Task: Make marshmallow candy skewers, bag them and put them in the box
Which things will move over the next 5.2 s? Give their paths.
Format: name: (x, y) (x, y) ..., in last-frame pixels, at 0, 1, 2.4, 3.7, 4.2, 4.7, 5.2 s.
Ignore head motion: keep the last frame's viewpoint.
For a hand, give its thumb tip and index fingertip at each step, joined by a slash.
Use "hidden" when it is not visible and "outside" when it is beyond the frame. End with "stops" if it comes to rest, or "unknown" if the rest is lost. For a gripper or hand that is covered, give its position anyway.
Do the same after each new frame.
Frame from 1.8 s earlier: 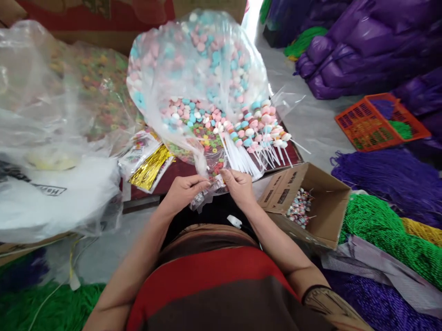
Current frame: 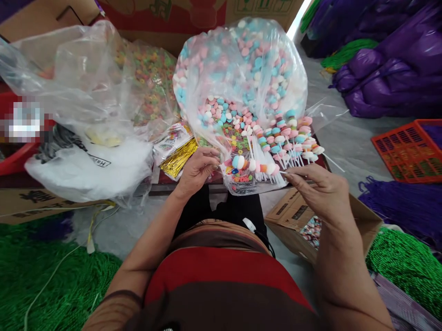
clear printed candy bag: (222, 168) (223, 170) (224, 174) (229, 176) (228, 175) (229, 177) (230, 178)
marshmallow skewer with blue tip: (256, 166) (264, 168) (267, 173) (264, 177) (260, 177) stops
left hand: (216, 166)/(218, 167) (217, 167)/(217, 168) (219, 170)/(220, 170) (223, 173)/(225, 173) stops
right hand: (285, 174)/(282, 174) (291, 174)/(291, 176) (291, 178)/(290, 182) (288, 181)/(291, 187) (287, 183)/(288, 186) (286, 185)/(287, 186) (283, 183)/(285, 184)

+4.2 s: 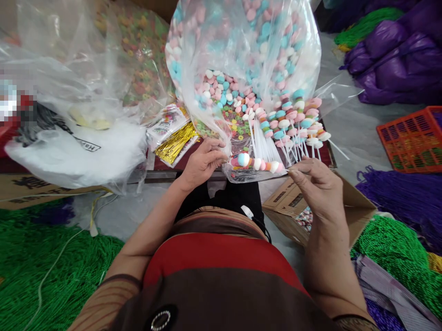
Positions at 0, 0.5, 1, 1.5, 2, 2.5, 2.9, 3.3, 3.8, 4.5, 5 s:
clear printed candy bag: (227, 162) (228, 164) (229, 165) (232, 167) (233, 171) (239, 150) (220, 87) (179, 93) (185, 89) (181, 116) (181, 111)
marshmallow skewer with blue tip: (260, 164) (260, 165) (258, 166) (252, 169) (247, 171) (247, 153) (242, 152) (219, 143) (217, 136) (213, 142) (216, 142)
left hand: (223, 160)/(226, 160) (222, 159)/(224, 159) (221, 159)/(223, 160) (223, 162)/(224, 162) (230, 169)/(232, 166) (238, 148)/(241, 146) (246, 162)/(267, 161) (193, 110)/(206, 71) (229, 120)/(227, 120) (191, 92)/(204, 117) (210, 96)/(207, 121)
right hand: (289, 170)/(289, 174) (288, 172)/(289, 174) (285, 170)/(286, 172) (279, 172)/(278, 176) (274, 172)/(273, 175) (269, 165)/(262, 167) (249, 161)/(245, 171) (237, 164)/(229, 170) (227, 167)/(221, 165) (238, 165)/(232, 168) (234, 166)/(230, 166)

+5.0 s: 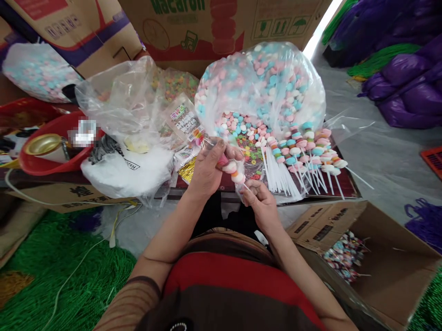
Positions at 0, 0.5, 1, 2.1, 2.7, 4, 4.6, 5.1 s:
clear printed candy bag: (204, 143) (218, 151) (227, 162) (225, 151) (222, 165) (221, 160) (267, 201) (258, 190)
marshmallow skewer with blue tip: (231, 166) (233, 169) (233, 171) (234, 168) (232, 176) (220, 162) (267, 202) (256, 191)
left hand: (227, 136)/(224, 151) (213, 167)/(226, 132) (244, 151)/(234, 163) (240, 176)/(242, 161) (238, 151)/(231, 169) (246, 172)/(251, 162) (271, 224)/(266, 232) (254, 212)/(246, 221)
right hand: (246, 188)/(243, 187) (250, 188)/(244, 189) (249, 187)/(242, 199) (246, 187)/(239, 194) (240, 189)/(236, 193) (240, 188)/(234, 197) (275, 199)/(255, 187) (255, 196)/(248, 177)

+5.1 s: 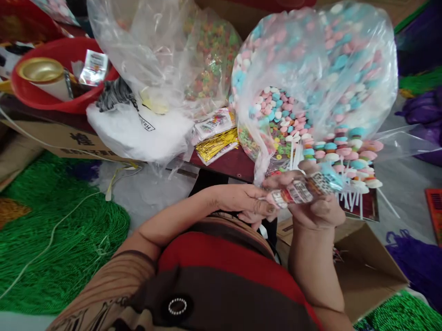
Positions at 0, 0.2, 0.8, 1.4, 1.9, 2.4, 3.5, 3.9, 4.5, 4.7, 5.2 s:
clear printed candy bag: (300, 191) (292, 170) (214, 119) (213, 119) (213, 119) (213, 120) (233, 115) (235, 116) (237, 118) (242, 119) (257, 129)
marshmallow skewer with blue tip: (297, 192) (289, 172) (214, 119) (213, 119) (213, 119) (213, 120) (233, 116) (235, 116) (237, 119) (242, 120) (257, 130)
gold twist tie: hidden hidden hidden hidden hidden hidden (221, 130) (229, 135) (231, 139) (233, 140) (244, 150)
left hand: (286, 213)/(268, 218) (275, 186)/(265, 195) (213, 130)/(215, 142) (212, 131)/(215, 141) (213, 132)/(214, 142) (212, 132)/(214, 142) (232, 133)/(228, 142) (231, 131)/(226, 145) (229, 127)/(226, 147) (232, 127)/(231, 149) (245, 145)/(239, 163)
right hand: (306, 200)/(291, 174) (287, 173)/(287, 164) (237, 141)/(230, 142) (238, 138)/(234, 139) (235, 135)/(231, 139) (231, 136)/(229, 138) (233, 136)/(236, 137) (233, 137)/(236, 138) (236, 140)/(237, 142) (238, 138)/(238, 144) (245, 147)/(244, 146)

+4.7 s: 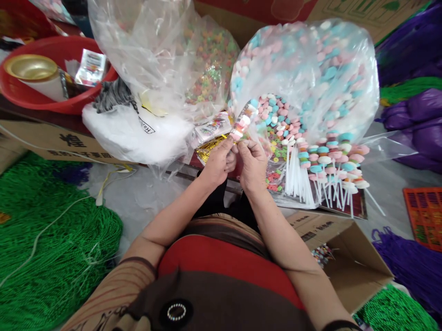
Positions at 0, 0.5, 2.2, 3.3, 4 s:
clear printed candy bag: (243, 122) (258, 133) (258, 130) (290, 98) (267, 196)
marshmallow skewer with blue tip: (243, 123) (258, 133) (258, 131) (288, 100) (268, 190)
gold twist tie: (235, 143) (245, 152) (247, 145) (255, 137) (273, 154)
left hand: (234, 130)/(232, 151) (246, 147)/(241, 165) (243, 146)/(245, 148) (234, 131)/(261, 158) (258, 172)/(265, 167)
right hand: (240, 141)/(239, 146) (247, 150)/(245, 149) (253, 146)/(247, 152) (271, 132)/(267, 141) (308, 166)/(289, 163)

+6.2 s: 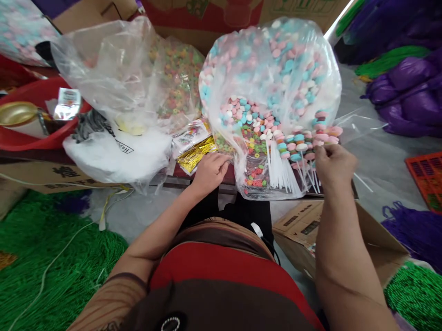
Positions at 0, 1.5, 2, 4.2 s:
pastel marshmallow skewer: (321, 131) (243, 137) (245, 142) (243, 137)
left hand: (226, 162)/(231, 160) (211, 157)/(210, 157) (205, 152)/(209, 154) (219, 149)/(217, 152)
right hand: (315, 147)/(312, 153) (228, 156)/(233, 157) (230, 155)/(236, 158) (236, 150)/(235, 153)

